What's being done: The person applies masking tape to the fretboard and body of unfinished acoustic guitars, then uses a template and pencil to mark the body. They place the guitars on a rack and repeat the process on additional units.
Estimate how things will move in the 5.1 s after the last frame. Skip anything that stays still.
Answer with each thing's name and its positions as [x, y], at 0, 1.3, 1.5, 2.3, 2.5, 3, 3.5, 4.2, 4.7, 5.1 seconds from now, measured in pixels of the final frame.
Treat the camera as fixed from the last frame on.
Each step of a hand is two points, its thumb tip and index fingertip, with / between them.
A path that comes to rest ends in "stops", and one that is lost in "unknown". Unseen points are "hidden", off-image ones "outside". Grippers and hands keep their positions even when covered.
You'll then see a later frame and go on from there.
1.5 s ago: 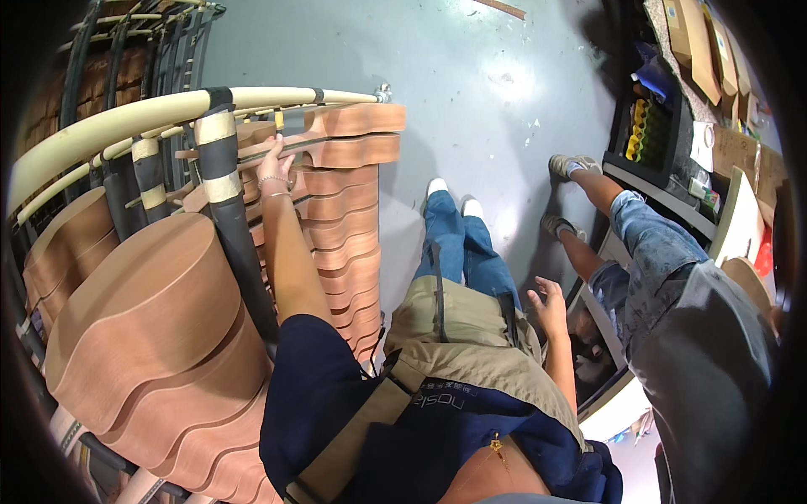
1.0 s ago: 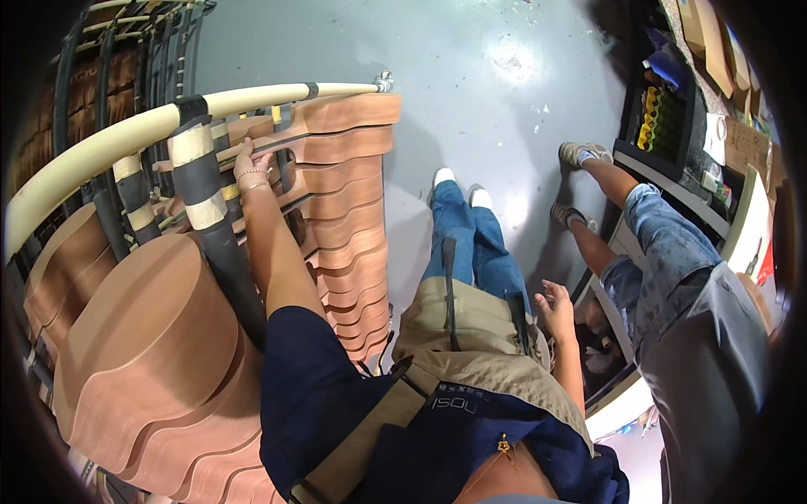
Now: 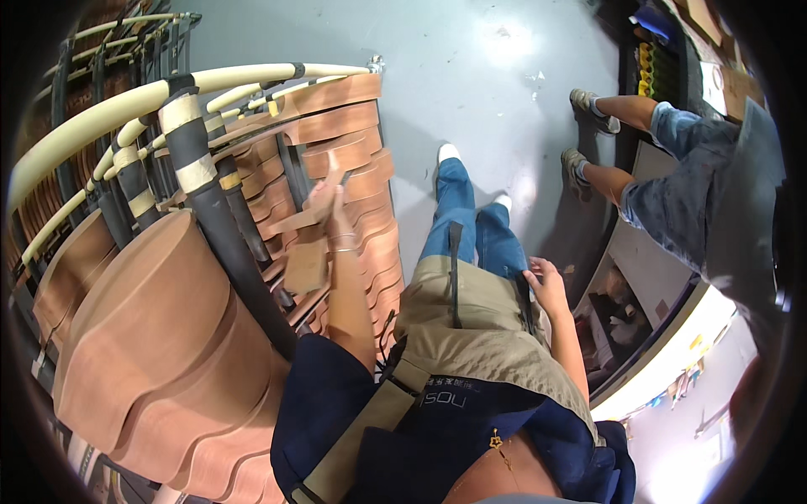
unfinished wooden ukulele: hidden [602, 445] [623, 429] [641, 395] stops
unfinished wooden ukulele: hidden [550, 435] [548, 442] [585, 397] [596, 389] [601, 396] [600, 411] [599, 421] stops
slotted wooden template: hidden [566, 438] [566, 438] [566, 438] [566, 438] [566, 438] [563, 443] [594, 424] [592, 433] [591, 426]
green pencil: hidden hidden hidden [564, 443] [564, 443] [558, 432] [555, 449] [588, 433] [576, 451] [577, 446]
left hand: [342, 187]/[329, 180] [655, 467]/[660, 461] [670, 439]/[672, 433] [620, 384]/[626, 378] [627, 385]/[635, 376] [596, 411]/[601, 400] [586, 422]/[600, 414] [559, 428]/[583, 426] stops
right hand: [525, 273]/[532, 259] [555, 463]/[558, 457] [556, 472]/[560, 461] [619, 407]/[613, 401] [611, 415]/[608, 408] [556, 427]/[561, 426] [552, 440]/[554, 445] [582, 425]/[586, 427] [577, 446]/[580, 438] [578, 436]/[577, 434]

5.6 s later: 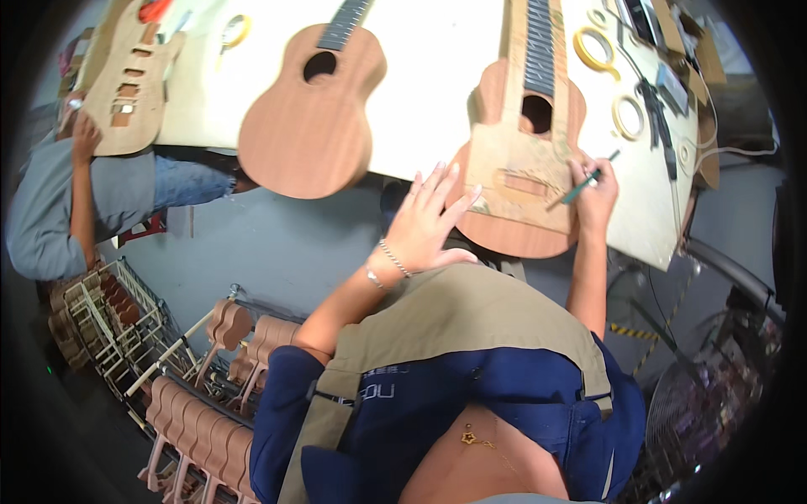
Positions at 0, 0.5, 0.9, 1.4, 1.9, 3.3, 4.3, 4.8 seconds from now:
unfinished wooden ukulele: [320, 68] [346, 67] [348, 68] [346, 59] stops
slotted wooden template: [527, 141] [552, 145] [533, 127] [357, 77] [335, 91] [346, 104] [638, 220] [640, 211]
green pencil: [584, 181] [607, 180] [624, 165] [390, 88] [348, 111] [343, 156] [645, 284] [648, 246]
left hand: [474, 259]/[474, 191] [280, 134]/[266, 109] [292, 145]/[274, 116] [326, 214]/[293, 141] unknown
right hand: [575, 165]/[588, 170] [598, 168]/[609, 179] [608, 150]/[625, 168] [392, 101]/[412, 79] [351, 130]/[357, 84] [375, 123]/[369, 121] [646, 258]/[644, 274] [650, 161]/[654, 157]

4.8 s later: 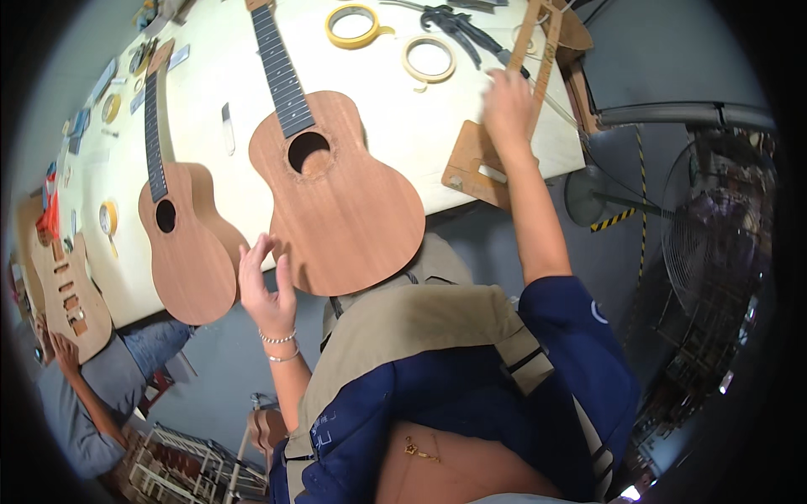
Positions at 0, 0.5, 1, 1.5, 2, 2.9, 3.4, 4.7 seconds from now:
green pencil: [534, 167] [504, 126] stops
cream masking tape roll: [429, 59] [376, 113] [395, 222] [429, 189] [428, 190] [419, 188] [407, 287] [233, 259]
small knife blade with white handle: [228, 129] [228, 129] hidden hidden hidden [371, 244] [367, 231] [133, 280]
left hand: [280, 258]/[264, 236] [322, 211]/[325, 213] [355, 251]/[346, 255] [327, 229]/[314, 234] [298, 232]/[262, 209] [361, 227]/[357, 232] [367, 218]/[361, 220] [187, 273]/[181, 276]
right hand: [485, 83]/[488, 75] [387, 130]/[388, 84] [463, 239]/[442, 213] [390, 194]/[374, 175] [391, 200]/[374, 187] [384, 201]/[370, 188] [362, 293]/[347, 295] [221, 248]/[202, 236]

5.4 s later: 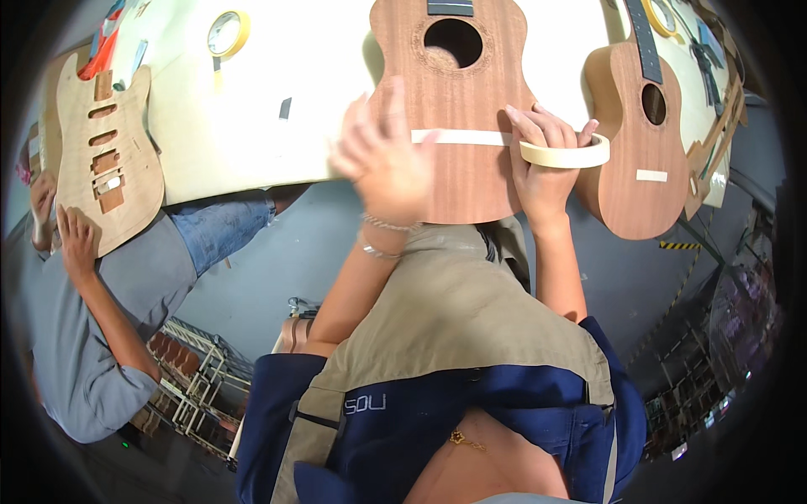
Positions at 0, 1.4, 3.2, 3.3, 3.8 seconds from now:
cream masking tape roll: [564, 150] [682, 86] [694, 87] stops
yellow masking tape roll: [661, 16] [661, 16] [647, 39] [643, 45] [639, 127]
small knife blade with white handle: [284, 120] [380, 85] [313, 29] stops
left hand: [431, 132]/[389, 86] [375, 60]/[375, 60] [511, 94]/[502, 77] [529, 91]/[516, 72] [404, 130]/[401, 134]
right hand: [517, 130]/[512, 112] [640, 114]/[644, 91] [655, 44]/[659, 17] [645, 56]/[653, 24] [676, 144]/[665, 105]

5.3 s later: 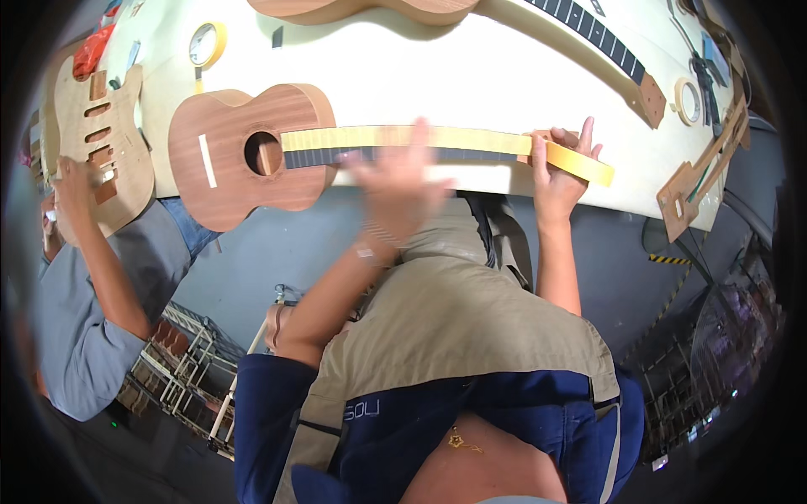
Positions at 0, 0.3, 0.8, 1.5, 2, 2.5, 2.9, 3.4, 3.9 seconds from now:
yellow masking tape roll: [577, 164] [570, 164] [568, 153] [566, 158] [557, 160] [599, 144] [597, 151] [588, 143] [577, 149]
small knife blade with white handle: [276, 50] [276, 50] [299, 64] [483, 147] hidden hidden hidden hidden hidden
left hand: [452, 178]/[425, 126] [344, 63]/[334, 58] [320, 73]/[300, 71] [489, 155]/[478, 119] [491, 168]/[479, 143] [277, 145]/[270, 145] [283, 147]/[277, 145] [299, 167]/[261, 141] [409, 180]/[362, 128]
right hand: [536, 139]/[588, 119] [538, 145]/[561, 118] [532, 148]/[546, 107] [506, 153]/[526, 115] [512, 159]/[536, 131] [567, 145]/[612, 109] [560, 140]/[589, 115] [561, 133]/[597, 122] [536, 132]/[584, 117]

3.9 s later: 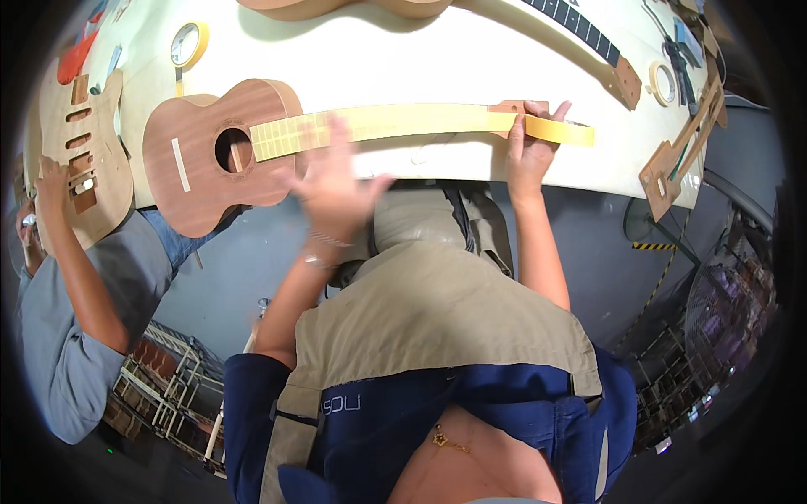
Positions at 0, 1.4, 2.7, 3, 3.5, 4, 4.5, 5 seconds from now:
yellow masking tape roll: [557, 131] [544, 197] [654, 105] [652, 108] [647, 104] [646, 98] [643, 98] [645, 126]
small knife blade with white handle: hidden [462, 117] [496, 39] [496, 39] [496, 39] [502, 41] [595, 57] [596, 56]
left hand: [392, 173]/[342, 122] [465, 129]/[453, 90] outside outside [463, 3]/outside [499, 47]/[499, 42] [597, 71]/[591, 40] [597, 67]/[592, 37]
right hand: [516, 118]/[562, 100] [500, 142]/[503, 126] [634, 85]/[671, 91] [633, 84]/[668, 92] [620, 78]/[659, 84] [629, 71]/[634, 64] [622, 71]/[627, 60] [620, 88]/[630, 68]

